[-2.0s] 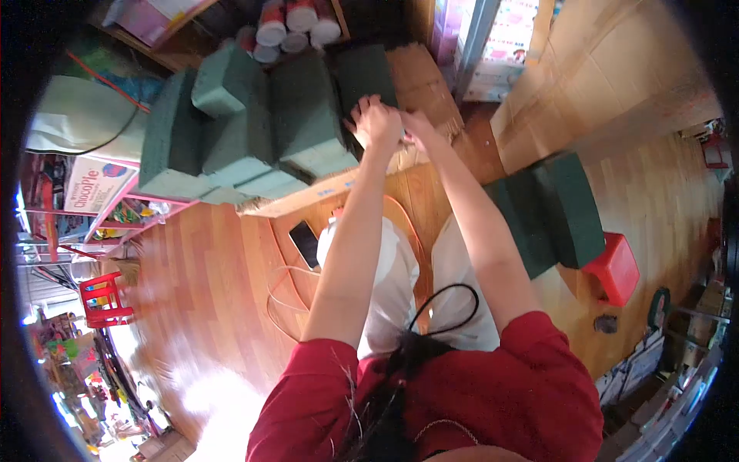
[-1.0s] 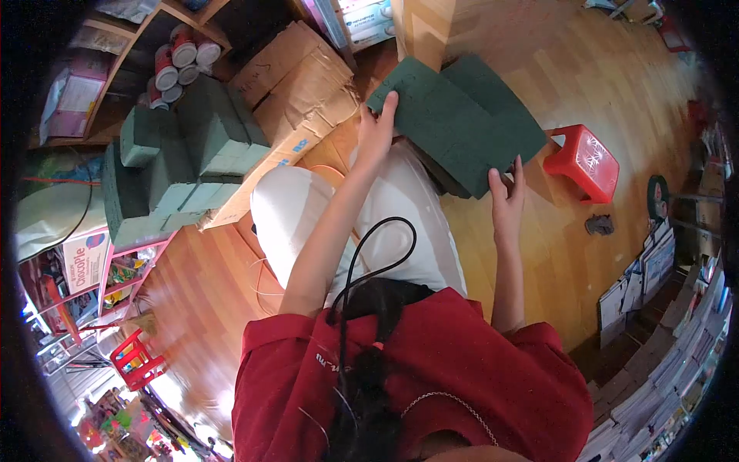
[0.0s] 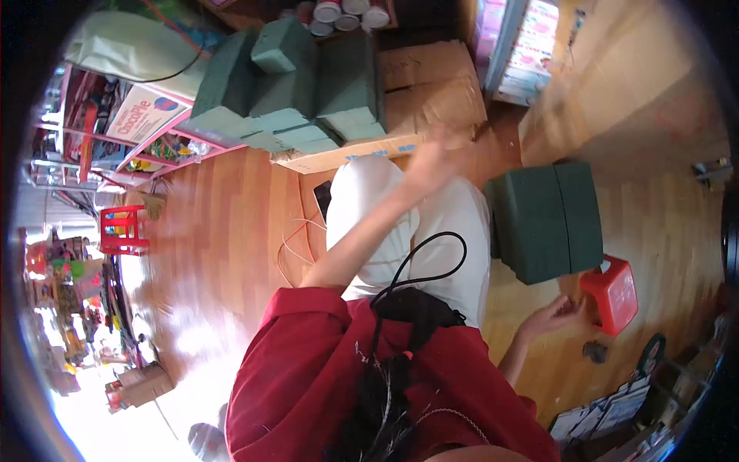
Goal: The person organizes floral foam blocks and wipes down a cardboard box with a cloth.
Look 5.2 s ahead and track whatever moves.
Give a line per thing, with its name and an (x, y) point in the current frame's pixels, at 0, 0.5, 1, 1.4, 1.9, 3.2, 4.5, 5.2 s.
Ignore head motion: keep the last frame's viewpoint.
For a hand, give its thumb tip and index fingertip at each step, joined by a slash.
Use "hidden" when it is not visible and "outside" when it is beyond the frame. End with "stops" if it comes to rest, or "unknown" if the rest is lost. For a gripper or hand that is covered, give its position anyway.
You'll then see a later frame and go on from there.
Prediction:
small green foam block: (281, 45) (281, 37) (331, 128) (424, 5) outside outside hidden hidden
green floral foam brick: (284, 95) (284, 95) (284, 95) (284, 95) (284, 95) (328, 72) (590, 217) (592, 209)
left hand: (470, 149)/(456, 123) (295, 44)/(257, 37) (312, 159)/(311, 82) (300, 134)/(288, 106) (292, 146)/(294, 133) (293, 117)/(242, 93) (448, 153)/(455, 125) (374, 105)/(321, 92)
right hand: (566, 297)/(582, 298) (500, 200)/(514, 179) (358, 160)/(370, 88) (421, 7)/outside outside (379, 73)/(387, 22) (589, 245)/(619, 221) (585, 230)/(617, 213)

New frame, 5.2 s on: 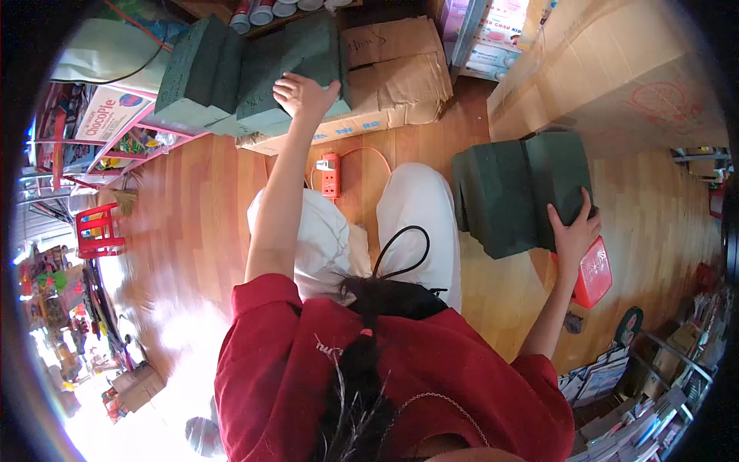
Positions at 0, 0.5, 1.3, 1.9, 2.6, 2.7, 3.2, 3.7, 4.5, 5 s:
green floral foam brick: (309, 64) (368, 68) (515, 209) (520, 196) stops
green floral foam brick: hidden hidden (336, 77) (336, 77) (338, 76) (362, 86) (428, 189) (438, 211) (445, 199) (445, 199)
green floral foam brick: (261, 83) (261, 83) (261, 83) (261, 83) (261, 83) (261, 83) (261, 83) (261, 83) (261, 83) (278, 76)
left hand: (336, 84)/(282, 74) (341, 91)/(307, 81) (458, 161)/(534, 177) (478, 148)/(521, 141) (353, 91)/(302, 78) (355, 102)/(310, 72) (381, 181)/(426, 152) (407, 192)/(445, 188) (268, 104)/(231, 100) (297, 105)/(243, 92)
right hand: (553, 206)/(586, 190) (554, 209)/(588, 192) (585, 221)/(594, 211) (558, 220)/(595, 205) (560, 220)/(596, 204) (559, 220)/(594, 204) (560, 220)/(591, 205) (564, 219)/(592, 205) stops

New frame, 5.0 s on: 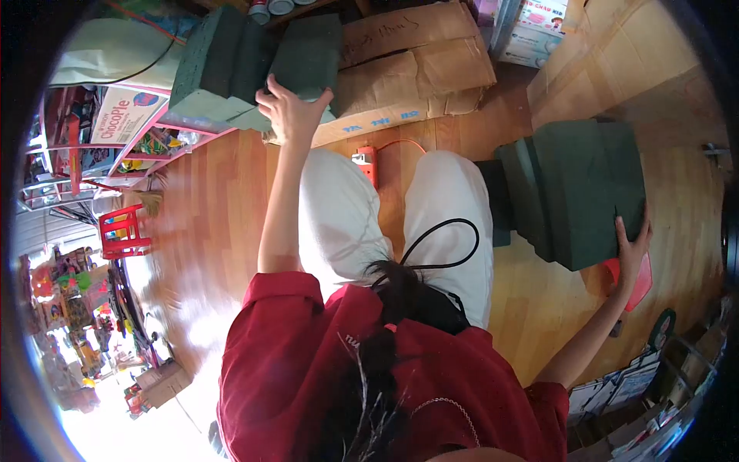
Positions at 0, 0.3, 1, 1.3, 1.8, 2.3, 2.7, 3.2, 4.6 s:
green floral foam brick: (305, 64) (390, 77) (458, 188) (482, 209) (481, 203) (485, 209) (487, 194) (487, 195) hidden
green floral foam brick: hidden hidden (306, 87) (306, 87) (306, 87) (306, 87) (306, 87) (306, 87) (478, 190)
left hand: (329, 91)/(267, 79) (349, 120)/(339, 53) (401, 172)/(439, 155) (444, 176)/(483, 176) (448, 184)/(486, 163) (472, 147)/(459, 169) (479, 137)/(475, 153) (413, 58)/(390, 42) (438, 165)/(489, 148)
right hand: (622, 218)/(647, 203) (620, 218)/(646, 204) (619, 221)/(643, 206) (619, 219)/(643, 206) (627, 219)/(651, 209) (504, 257)/(493, 250) (498, 248)/(488, 239) (497, 250)/(491, 245) (508, 236)/(519, 225)

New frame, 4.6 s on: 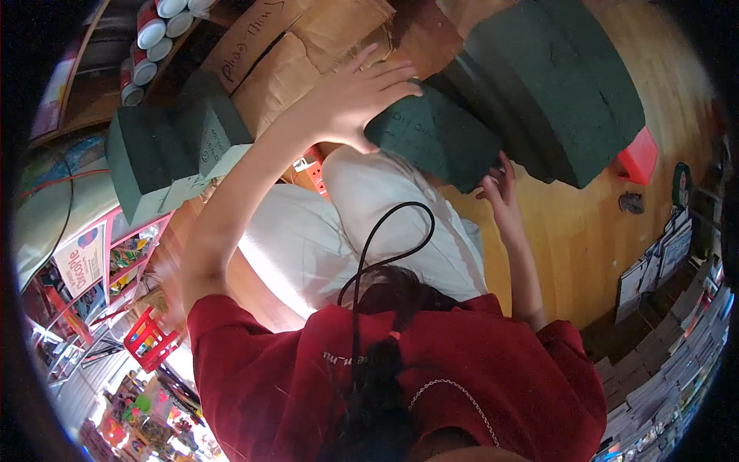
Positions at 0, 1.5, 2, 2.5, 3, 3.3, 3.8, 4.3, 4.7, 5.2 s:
green floral foam brick: (435, 135) (443, 120) (443, 120) (443, 120) (443, 120) (443, 120) hidden hidden hidden hidden
green floral foam brick: (217, 125) (217, 125) (217, 125) (204, 116) (210, 110) (216, 102) (407, 126) (469, 145) (443, 131) (443, 131)
left hand: (372, 139)/(418, 91) (137, 203)/(149, 190) (194, 150)/(177, 147) (238, 129)/(198, 137) (241, 123)/(199, 136) (235, 112)/(183, 128) (305, 181)/(349, 108) (386, 140)/(468, 118) (381, 124)/(422, 75) (145, 177)/(114, 203)
right hand: (491, 176)/(498, 154) (374, 133)/(359, 142) (382, 112)/(375, 119) (381, 121)/(374, 129) (475, 140)/(462, 143) (494, 154)/(484, 154) (531, 175)/(531, 146) (499, 198)/(525, 182) (504, 198)/(531, 182) (488, 185)/(502, 165)

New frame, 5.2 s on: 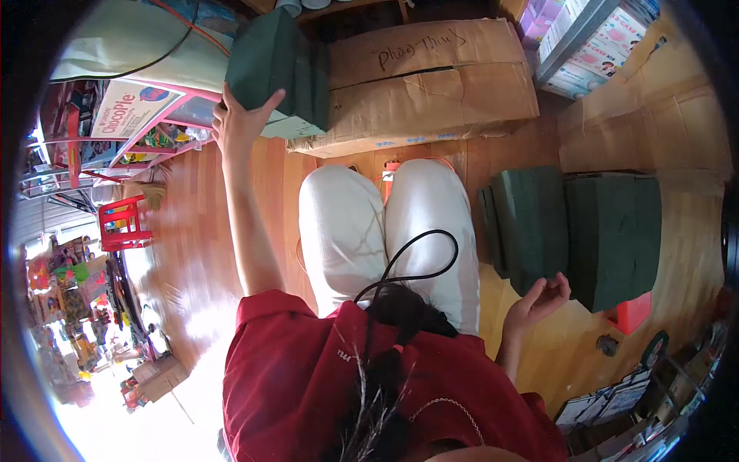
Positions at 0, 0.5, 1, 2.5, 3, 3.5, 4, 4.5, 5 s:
green floral foam brick: (263, 64) (451, 91) (546, 229) (552, 241) stops
green floral foam brick: hidden hidden (315, 84) (295, 63) (646, 242) (660, 268) (664, 265) (662, 254) (662, 254)
green floral foam brick: hidden hidden hidden hidden (434, 135) (434, 135) (434, 135) (308, 81) (306, 84)
left hand: (279, 91)/(222, 86) (346, 160)/(364, 50) (490, 175)/(582, 187) (302, 107)/(248, 83) (565, 189)/(658, 179) (644, 205)/(685, 230) (646, 215)/(681, 240) (325, 96)/(279, 83) (321, 123)/(268, 109)
right hand: (543, 282)/(559, 274) (579, 287)/(602, 271) (564, 339)/(585, 302) (578, 323)/(603, 321) (630, 333)/(649, 326) (634, 327)/(671, 331) (647, 311)/(668, 313) (615, 331)/(632, 328) (599, 301)/(617, 293)

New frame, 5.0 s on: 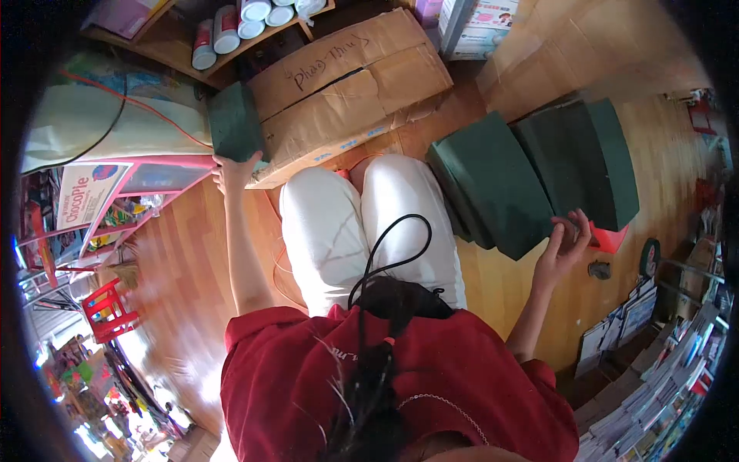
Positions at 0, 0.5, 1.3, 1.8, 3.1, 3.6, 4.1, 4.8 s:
green floral foam brick: (237, 124) (507, 148) (572, 179) (573, 171) (573, 171) (573, 171) hidden hidden
gray cloth: (599, 270) (599, 270) (599, 270) (599, 270) (599, 270) (599, 270) (599, 270) (666, 300)
left hand: (260, 156)/(210, 157) (389, 193)/(434, 86) (516, 195)/(538, 149) (512, 160)/(505, 139) (542, 393)/(532, 388) (632, 330)/(625, 328) (624, 280)/(619, 276) (592, 301)/(593, 295)
right hand: (559, 224)/(575, 211) (590, 219)/(597, 206) (610, 229)/(614, 227) (590, 288)/(584, 286) unknown

